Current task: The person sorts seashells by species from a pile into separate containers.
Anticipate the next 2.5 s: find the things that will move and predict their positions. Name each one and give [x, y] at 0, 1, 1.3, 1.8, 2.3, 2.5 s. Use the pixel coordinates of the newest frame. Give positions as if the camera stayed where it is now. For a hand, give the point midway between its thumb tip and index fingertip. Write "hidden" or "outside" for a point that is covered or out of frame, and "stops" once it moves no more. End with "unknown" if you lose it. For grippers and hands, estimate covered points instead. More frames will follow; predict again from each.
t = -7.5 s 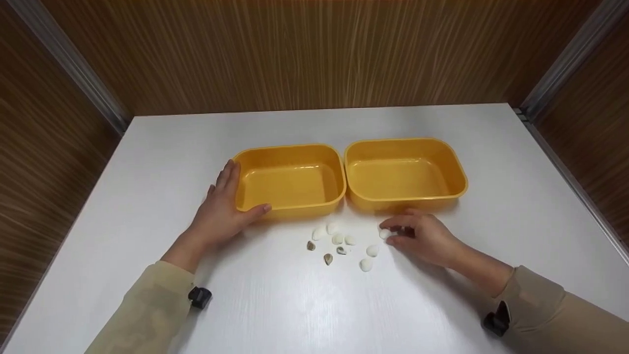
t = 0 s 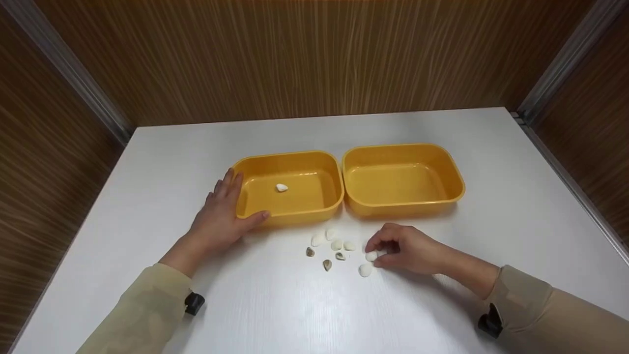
small white seashell: [371, 256] [374, 255] [375, 254] [377, 250] [374, 235] [364, 220]
right hand: [375, 257] [379, 257] [379, 257] [381, 253] [378, 236] [369, 223]

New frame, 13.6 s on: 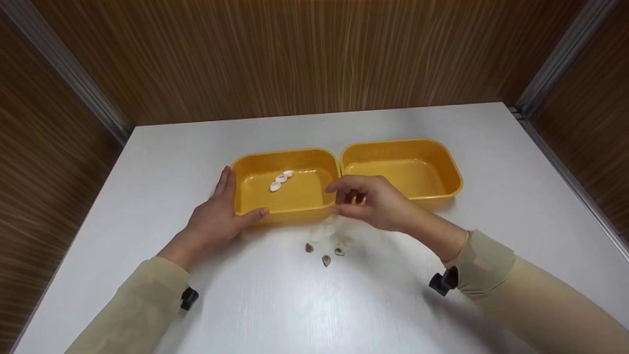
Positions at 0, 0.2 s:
right hand: [335, 202] [344, 215]

